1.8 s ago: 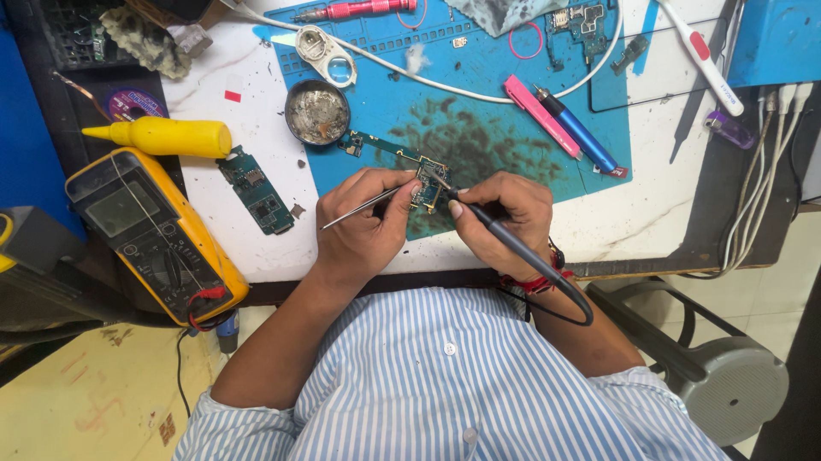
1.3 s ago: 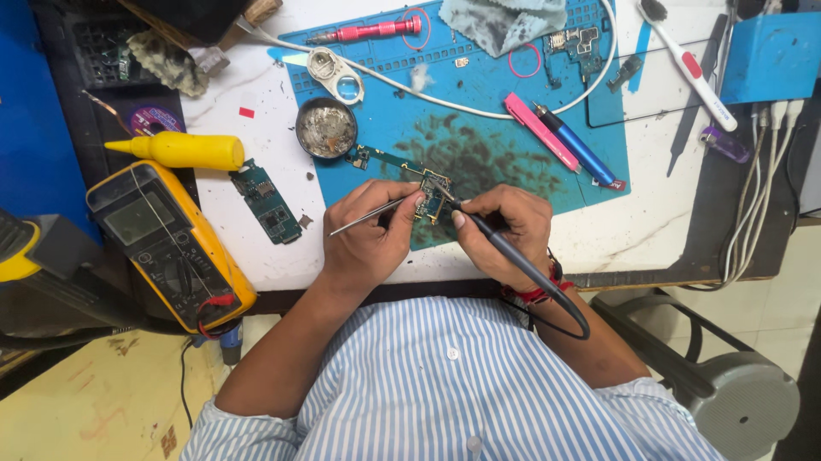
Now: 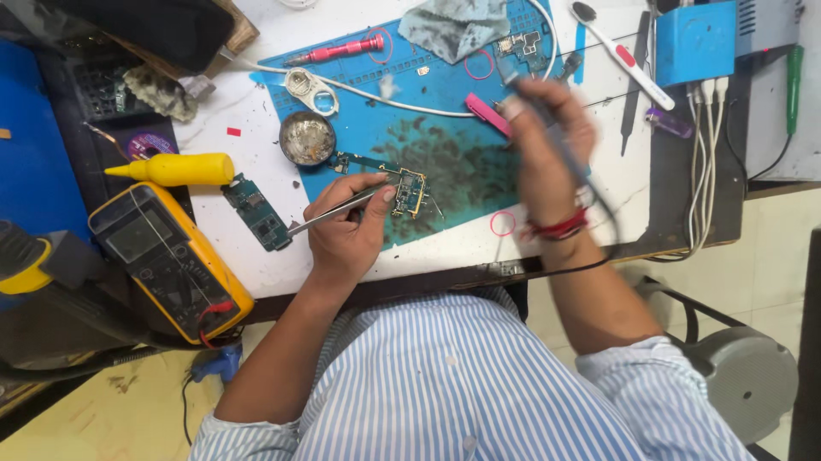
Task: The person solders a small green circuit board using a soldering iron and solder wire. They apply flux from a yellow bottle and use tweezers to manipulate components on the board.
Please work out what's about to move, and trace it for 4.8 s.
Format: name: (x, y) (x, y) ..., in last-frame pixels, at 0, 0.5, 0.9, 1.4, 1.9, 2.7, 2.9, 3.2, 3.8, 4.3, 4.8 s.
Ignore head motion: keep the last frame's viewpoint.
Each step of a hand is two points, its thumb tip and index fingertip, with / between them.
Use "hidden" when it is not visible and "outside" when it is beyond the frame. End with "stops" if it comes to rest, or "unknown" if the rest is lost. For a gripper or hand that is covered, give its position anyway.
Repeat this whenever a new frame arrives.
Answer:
soldering iron with dark gray handle: (552, 131) (525, 200) (491, 229) (492, 233) (485, 231) stops
left hand: (392, 185)/(382, 174) (390, 184)/(380, 182) (389, 186)/(384, 185) stops
right hand: (514, 110)/(522, 89) (471, 186)/(474, 169) (439, 209)/(448, 200) (435, 210)/(444, 201) (433, 211)/(440, 202) (434, 211)/(441, 202) (433, 211)/(440, 202) (433, 211)/(440, 202) (433, 212)/(439, 203) (433, 210)/(439, 199) (431, 206)/(437, 195)

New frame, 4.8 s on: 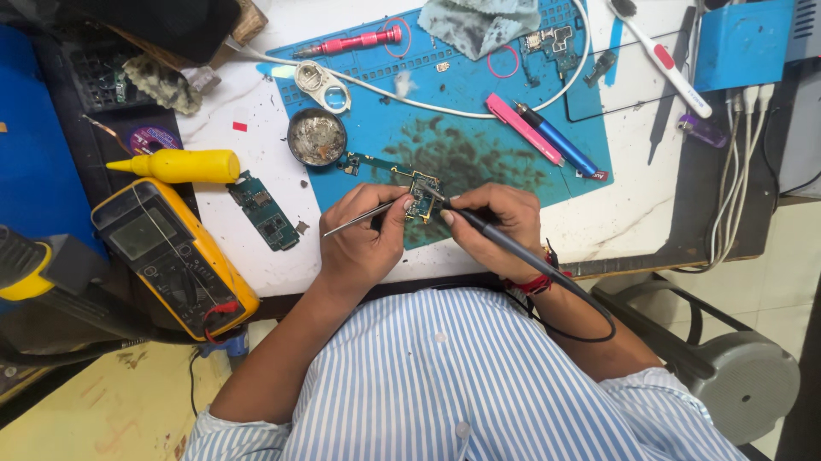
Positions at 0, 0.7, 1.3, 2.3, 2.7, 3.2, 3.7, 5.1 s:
soldering iron with dark gray handle: (504, 241) (528, 248) (491, 274) (492, 234) (525, 246) (520, 253) (525, 251) hidden
metal tweezers: (364, 216) (344, 210) (312, 242) (325, 237) (363, 225) (372, 230) (368, 228) (258, 398)
left hand: (408, 196)/(401, 194) (401, 192)/(394, 185) (363, 217)/(357, 206) (374, 217)/(367, 206) (411, 209)/(401, 202) (416, 212)/(404, 206) (414, 211)/(403, 205) (296, 370)/(296, 351)
right hand: (448, 215)/(455, 203) (472, 202)/(481, 191) (456, 222)/(445, 188) (444, 201)/(461, 156) (463, 214)/(473, 206) (459, 221)/(467, 214) (466, 219)/(474, 213) unknown

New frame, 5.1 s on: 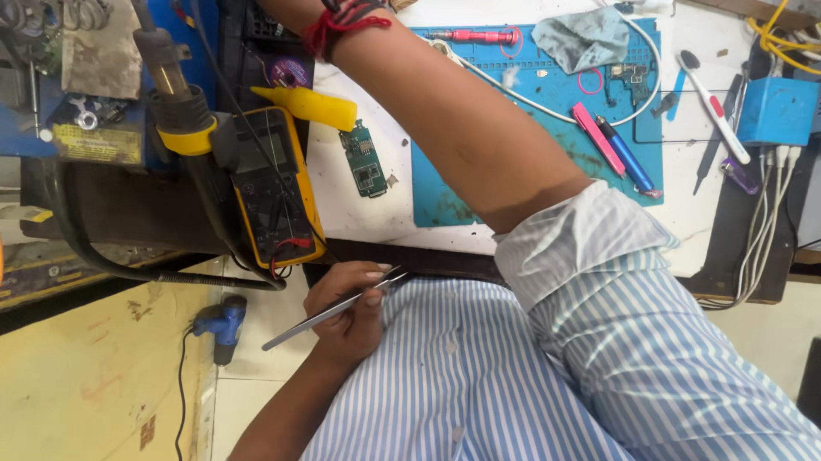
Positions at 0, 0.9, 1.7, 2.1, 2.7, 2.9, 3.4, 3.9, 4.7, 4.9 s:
soldering iron with dark gray handle: hidden (306, 24) (306, 24) (298, 21) outside outside outside stops
metal tweezers: (333, 310) (377, 268) (651, 163) (615, 187) (611, 179) (596, 192) (651, 193) (625, 164) (585, 138) (625, 142)
small white cotton wad: (511, 76) (511, 76) (511, 76) (511, 76) (511, 76) (511, 76) (511, 76) (535, 110) (545, 151) (566, 159)
left hand: (377, 289)/(375, 276) (422, 253)/(419, 247) (267, 6)/outside outside outside outside (515, 103)/(504, 71) (530, 120)/(526, 111) (545, 158)/(546, 151) (566, 163)/(565, 159)

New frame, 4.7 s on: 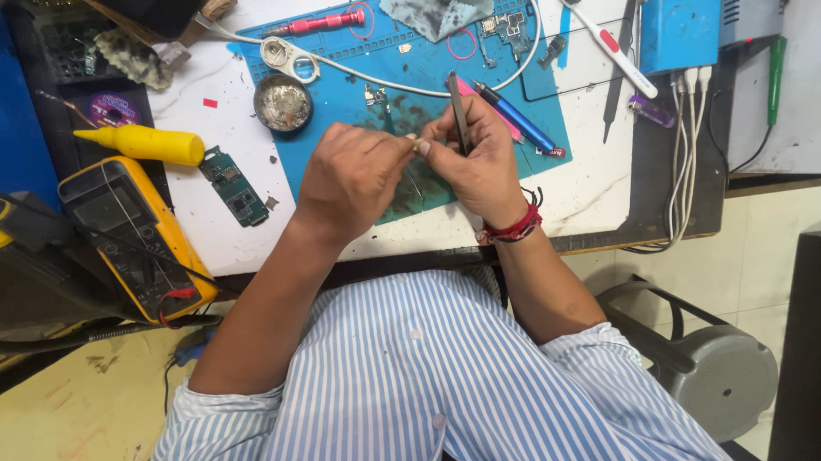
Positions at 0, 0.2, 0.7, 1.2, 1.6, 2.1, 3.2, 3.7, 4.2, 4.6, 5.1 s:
metal tweezers: (459, 115) (501, 111) (620, 97) (533, 122) (472, 172) (408, 165) (475, 159) (466, 174) (456, 188) (458, 186) (455, 177)
small white cotton wad: (416, 142) (440, 145) (544, 119) (453, 148) hidden hidden hidden hidden hidden hidden hidden
left hand: (411, 153)/(408, 145) (431, 154)/(430, 149) (389, 110)/(374, 120) (419, 154)/(412, 118) (403, 183)/(395, 172) (363, 151)/(371, 148) (363, 177)/(361, 171) (365, 181)/(350, 187) (371, 185)/(366, 170) (373, 190)/(371, 173) (358, 194)/(329, 163)
right hand: (426, 146)/(444, 129) (450, 149)/(477, 131) (556, 124)/(584, 116) (468, 148)/(494, 138) (444, 180)/(443, 171) (383, 174)/(391, 156) (457, 163)/(460, 141) (444, 183)/(448, 160) (428, 197)/(429, 175) (425, 195)/(427, 178) (431, 183)/(432, 169)

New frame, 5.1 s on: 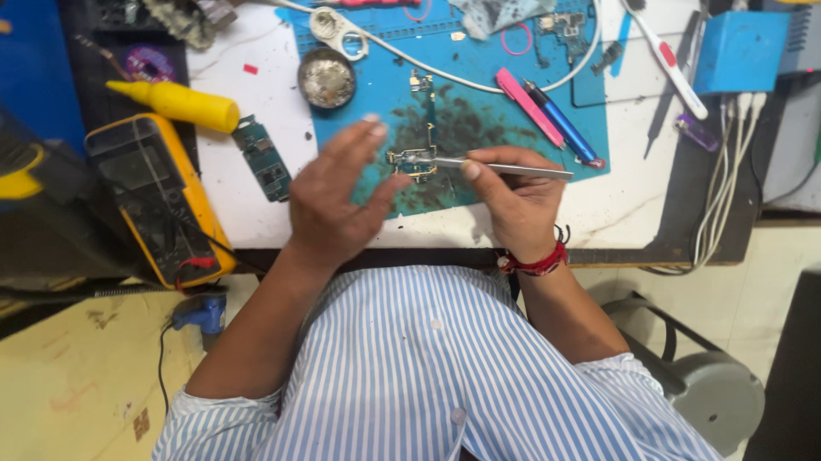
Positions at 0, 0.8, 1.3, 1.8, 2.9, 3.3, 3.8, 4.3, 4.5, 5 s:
metal tweezers: (498, 166) (521, 161) (511, 150) (505, 149) (505, 158) (498, 166) (495, 165) (495, 179) (488, 186) (486, 193)
yellow squeeze bottle: (183, 104) (185, 76) (365, 113) (361, 111) (346, 124) (356, 131) (365, 133) (269, 75) (241, 66) (251, 64)
left hand: (399, 170)/(376, 133) (243, 104)/(184, 56) (386, 160)/(371, 112) (377, 151)/(367, 113) (329, 135)/(341, 102) (331, 131)/(352, 109) (335, 132)/(359, 110) (295, 90)/(254, 60) (272, 79)/(229, 44) (291, 111)/(210, 83)
right hand: (471, 169)/(475, 155) (494, 160)/(496, 146) (490, 150)/(492, 140) (484, 148)/(487, 136) (478, 159)/(482, 149) (471, 164)/(474, 156) (468, 162)/(471, 156) (461, 169)/(467, 162) (458, 175)/(463, 168) (459, 183)/(462, 175)

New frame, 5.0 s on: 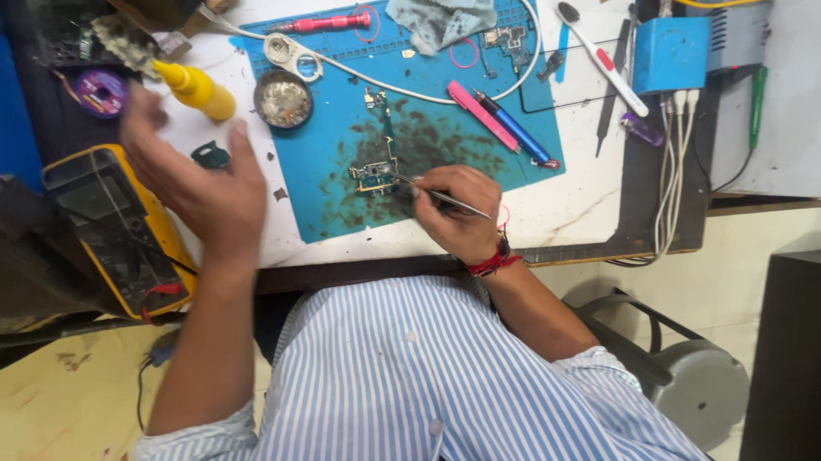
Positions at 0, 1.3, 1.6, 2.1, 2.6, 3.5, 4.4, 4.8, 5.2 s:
metal tweezers: (445, 199) (451, 195) (457, 196) (452, 197) (448, 203) (458, 192) (444, 208) (436, 214) (433, 213)
left hand: (245, 134)/(156, 112) (377, 198)/(358, 142) (377, 198)/(358, 142) unknown
right hand: (418, 191)/(420, 183) (421, 182)/(428, 177) (424, 182)/(431, 177) (422, 187)/(428, 180) (419, 191)/(425, 185) (424, 181)/(430, 177) (429, 203)/(432, 186) (424, 210)/(421, 194) (423, 208)/(421, 193)

